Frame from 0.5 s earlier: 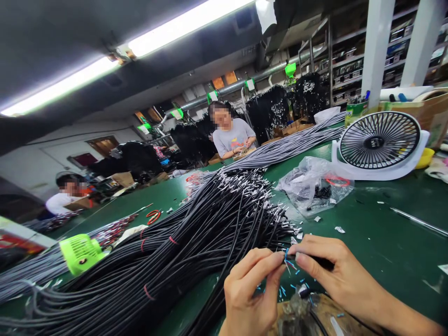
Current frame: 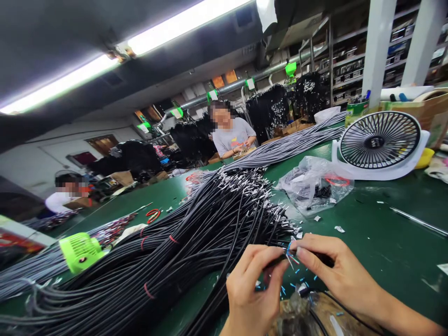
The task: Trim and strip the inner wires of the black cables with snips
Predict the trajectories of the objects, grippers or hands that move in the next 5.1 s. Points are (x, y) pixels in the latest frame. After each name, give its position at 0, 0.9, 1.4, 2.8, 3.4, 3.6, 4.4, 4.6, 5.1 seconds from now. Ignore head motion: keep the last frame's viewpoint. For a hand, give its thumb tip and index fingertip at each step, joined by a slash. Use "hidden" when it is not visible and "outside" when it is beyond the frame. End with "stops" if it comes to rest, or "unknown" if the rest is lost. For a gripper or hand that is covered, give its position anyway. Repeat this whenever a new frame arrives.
dark metal snips: (321, 259) (324, 259) (322, 252) (322, 250) (325, 253) (359, 195) (328, 251) (329, 257) (316, 241)
black cable: (281, 254) (279, 254) (280, 254) (289, 262) (294, 266) (287, 264) (290, 259) (290, 258) (290, 255)
left hand: (278, 261)/(284, 257) (277, 260)/(279, 263) (283, 260)/(284, 263) (289, 260)/(294, 273) (289, 263)/(295, 285) (282, 264)/(288, 285) (290, 262)/(288, 278) (292, 261)/(290, 281) (289, 256)/(293, 270)
right hand: (295, 252)/(291, 266) (299, 250)/(288, 247) (298, 251)/(294, 245) (296, 265)/(302, 266) (303, 262)/(307, 265) (335, 205)/(332, 210) (298, 255)/(305, 259) (299, 252)/(306, 258) (293, 249)/(303, 251)

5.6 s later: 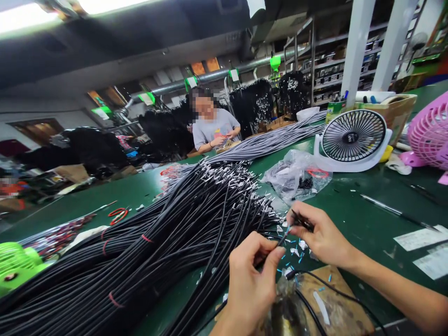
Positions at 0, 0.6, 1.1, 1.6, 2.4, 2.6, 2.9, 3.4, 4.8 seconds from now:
dark metal snips: (302, 221) (320, 241) (305, 228) (309, 225) (305, 277) (312, 232) (312, 230) (315, 230) (306, 229)
black cable: (281, 242) (274, 235) (278, 239) (272, 232) (275, 240) (274, 235) (277, 238) (278, 241) (270, 240)
left hand: (281, 246)/(278, 258) (275, 238)/(277, 259) (275, 240)/(276, 250) (271, 236)/(272, 246) (273, 236)/(274, 251) (274, 238)/(274, 250) (280, 243)/(277, 253) (275, 241)/(281, 255) (267, 245)/(272, 240)
right hand: (287, 226)/(293, 229) (293, 231)/(287, 231) (284, 235)/(290, 240) (284, 225)/(280, 228) (291, 253)/(283, 248) (289, 230)/(287, 232) (287, 233)/(286, 242) (293, 227)/(287, 233) (290, 230)/(276, 219)

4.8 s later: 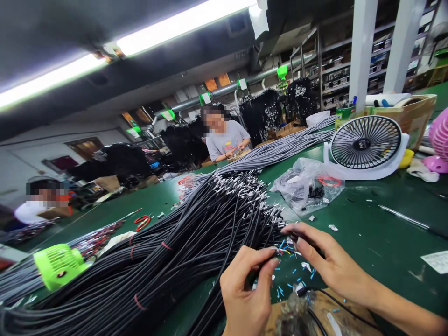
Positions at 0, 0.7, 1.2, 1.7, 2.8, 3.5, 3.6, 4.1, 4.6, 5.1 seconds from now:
dark metal snips: (311, 244) (316, 256) (317, 255) (317, 243) (309, 231) (320, 234) (319, 236) (311, 229) (342, 201) (323, 239)
black cable: (275, 254) (276, 254) (278, 255) (280, 255) (286, 256) (284, 252) stops
left hand: (273, 259)/(277, 254) (271, 263)/(279, 258) (278, 260)/(282, 275) (282, 258)/(283, 277) (289, 252)/(285, 284) (286, 256)/(289, 276) (284, 254)/(288, 275) (280, 252)/(285, 269) (283, 258)/(286, 285) (279, 257)/(283, 276)
right hand: (295, 244)/(282, 232) (290, 251)/(279, 260) (293, 250)/(281, 246) (292, 245)/(288, 243) (290, 232)/(296, 236) (291, 244)/(296, 243) (289, 250)/(298, 247) (289, 238)/(296, 240) (319, 203)/(314, 209) (298, 242)/(295, 247)

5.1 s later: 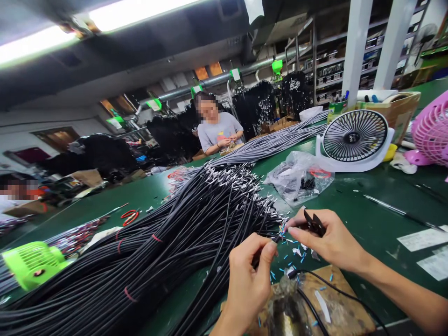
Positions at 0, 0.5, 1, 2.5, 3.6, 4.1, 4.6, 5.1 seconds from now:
dark metal snips: (314, 225) (310, 223) (307, 223) (310, 239) (307, 233) (311, 225) (309, 230) (303, 228)
right hand: (291, 229)/(288, 234) (292, 236)/(290, 237) (291, 236)/(291, 239) (290, 236)/(286, 239) (283, 236)/(290, 248) (291, 229)/(292, 238) (285, 234)/(283, 238) (288, 237)/(288, 242)

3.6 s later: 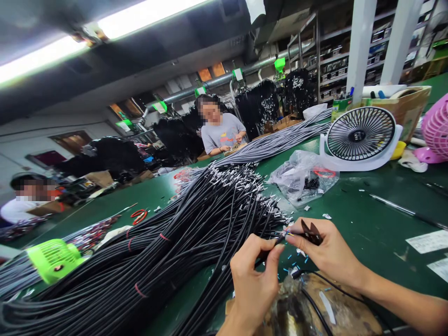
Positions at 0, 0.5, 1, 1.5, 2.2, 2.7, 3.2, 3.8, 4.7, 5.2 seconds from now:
dark metal snips: (310, 233) (315, 225) (312, 231) (306, 229) (313, 226) (315, 228) (320, 249) (309, 271) (311, 250) (305, 231)
left hand: (277, 247)/(278, 254) (275, 245)/(275, 256) (275, 245)/(273, 257) (276, 246)/(274, 256) (285, 246)/(282, 258) (281, 243)/(282, 254) (279, 242)/(277, 252) (280, 243)/(278, 254) (276, 240)/(276, 252) (275, 236)/(273, 257)
right hand: (286, 236)/(293, 248) (294, 229)/(295, 238) (288, 235)/(286, 238) (291, 237)/(291, 243) (292, 224)/(295, 241) (293, 234)/(289, 241) (297, 246)/(291, 233) (303, 252)/(294, 258) (295, 246)/(287, 245) (295, 228)/(293, 232)

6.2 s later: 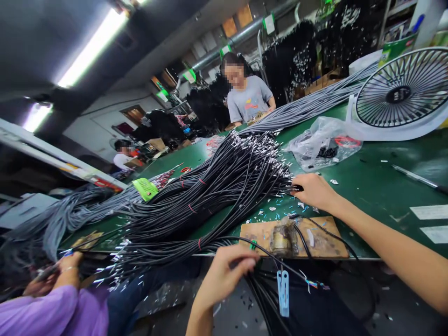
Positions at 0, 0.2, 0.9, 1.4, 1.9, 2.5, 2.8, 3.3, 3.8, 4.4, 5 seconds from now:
dark metal snips: (296, 188) (296, 189) (302, 182) (304, 181) (304, 184) (303, 182) (299, 180) (300, 184) (301, 184) (306, 181) (299, 202)
black cable: hidden (240, 200) (275, 167) (281, 179) (282, 183) (282, 184) (277, 180) (277, 181) (277, 181) (279, 182) (283, 190)
left hand: (254, 257)/(260, 261) (252, 215)/(255, 206) (283, 171)/(280, 161) (283, 183)/(288, 177) (284, 189)/(288, 180) (281, 182)/(285, 195) (277, 179)/(280, 191) (277, 180)/(280, 192) (277, 180)/(282, 191) (279, 182)/(281, 190) (281, 192)/(288, 195)
right hand: (294, 190)/(295, 193) (295, 190)/(297, 193) (300, 182)/(299, 188) (291, 181)/(288, 180) (292, 184)/(286, 181) (289, 182)/(286, 184) (287, 179)/(282, 172) (285, 181)/(279, 182) (285, 182)/(279, 183) (290, 178)/(287, 179) (295, 191)/(286, 190)

